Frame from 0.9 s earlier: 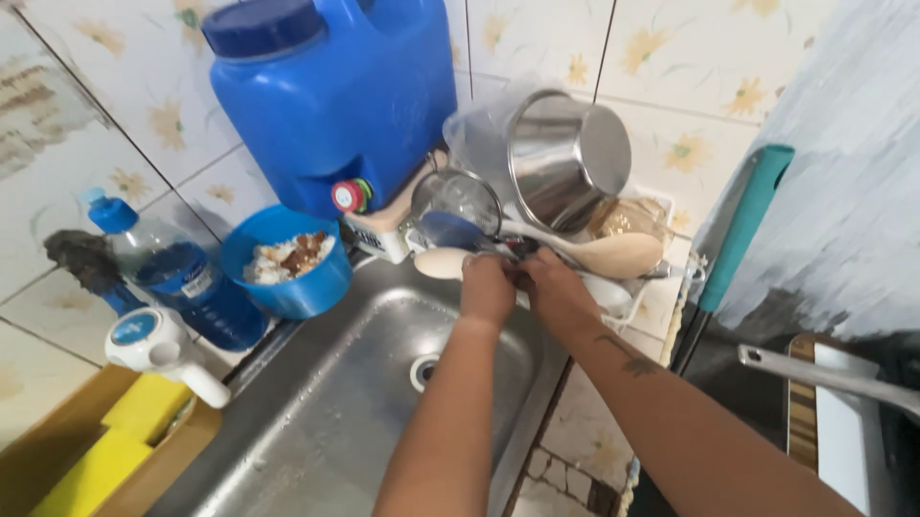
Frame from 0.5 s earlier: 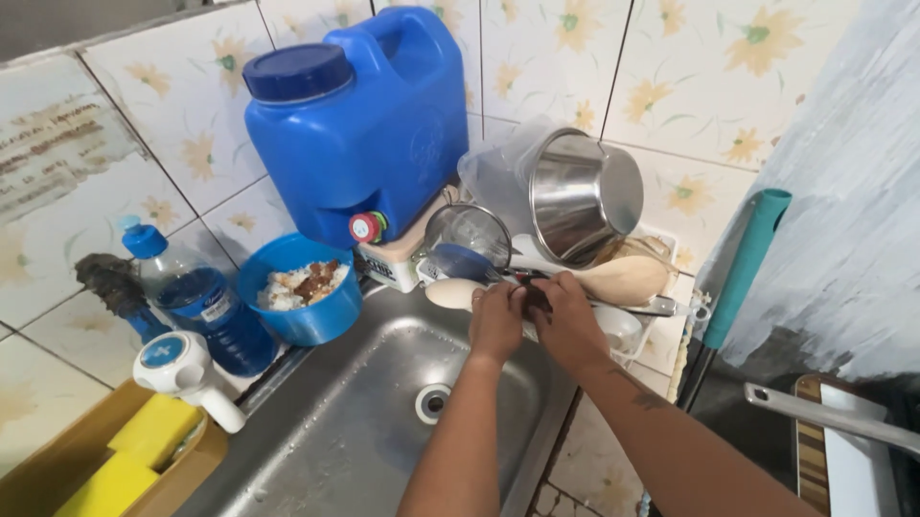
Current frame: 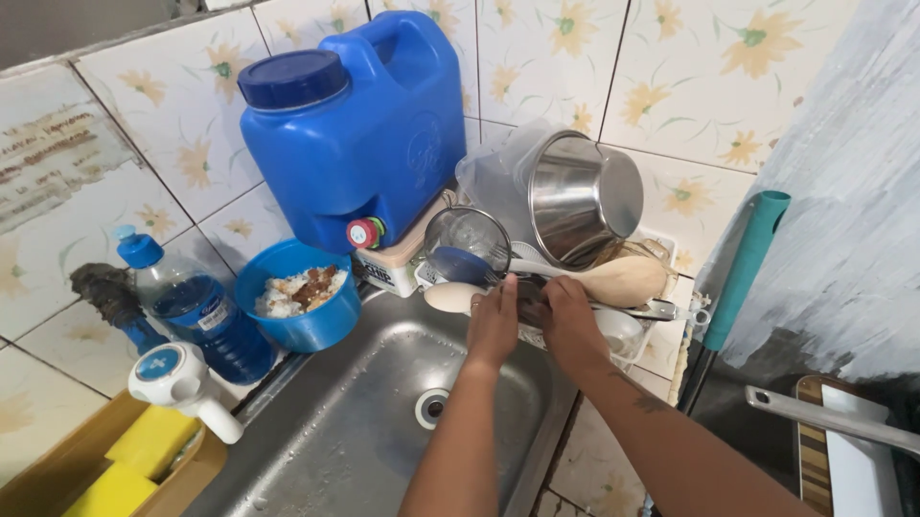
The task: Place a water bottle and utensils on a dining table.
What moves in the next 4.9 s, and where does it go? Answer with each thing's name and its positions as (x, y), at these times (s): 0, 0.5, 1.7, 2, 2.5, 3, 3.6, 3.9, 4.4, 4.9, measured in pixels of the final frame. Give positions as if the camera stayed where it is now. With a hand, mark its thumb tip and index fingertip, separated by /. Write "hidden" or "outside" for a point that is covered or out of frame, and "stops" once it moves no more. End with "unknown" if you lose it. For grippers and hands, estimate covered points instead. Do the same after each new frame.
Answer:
metal spoon: hidden (551, 282) (563, 274) (561, 287) (546, 255) (564, 220) (566, 273) (555, 278) (560, 288) (562, 294)
metal fork: hidden hidden hidden hidden hidden (538, 299) (530, 333) (517, 318) (503, 300) (512, 296)
left hand: (510, 281)/(511, 295) (541, 325)/(534, 323) (540, 324)/(534, 320) (542, 325)/(543, 314) (545, 328)/(540, 319) (524, 320)/(535, 315) (535, 304)/(537, 331) (521, 299)/(525, 321) (504, 293)/(513, 319) (508, 301)/(514, 311)
right hand: (541, 309)/(543, 297) (545, 286)/(544, 283) (552, 282)/(561, 277) (555, 303)/(560, 294) (526, 241)/(533, 239) (546, 212)/(548, 210) (546, 269)/(556, 253) (539, 267)/(544, 271) (561, 297)/(552, 305) (560, 301)/(550, 308)

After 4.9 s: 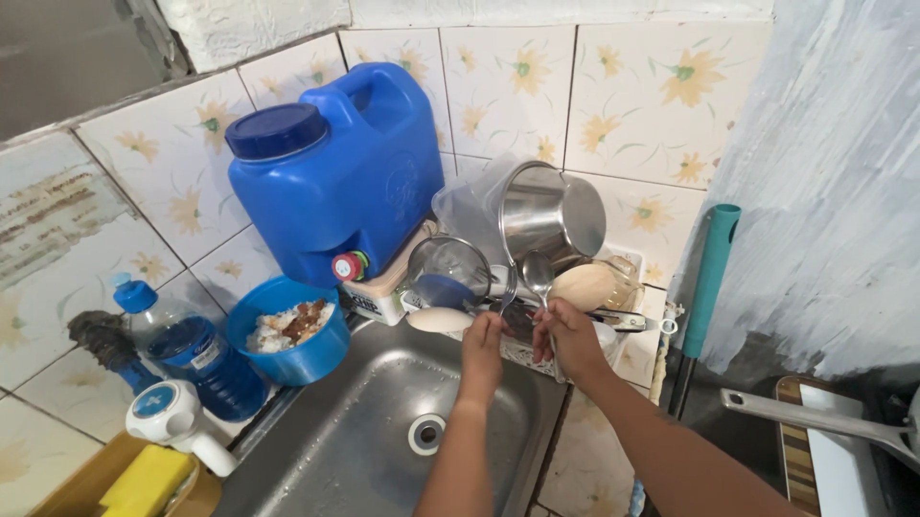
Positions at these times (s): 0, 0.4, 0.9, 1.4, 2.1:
metal spoon: (546, 306) (546, 297) (567, 292) (783, 318) hidden
metal fork: (500, 312) (497, 307) (493, 289) (637, 297) outside
left hand: (496, 317)/(503, 325) (498, 316)/(502, 316) (495, 302)/(502, 302) (636, 321)/(644, 320) outside
right hand: (545, 312)/(537, 319) (548, 305)/(538, 313) (569, 302)/(560, 314) (779, 332)/(762, 346) unknown

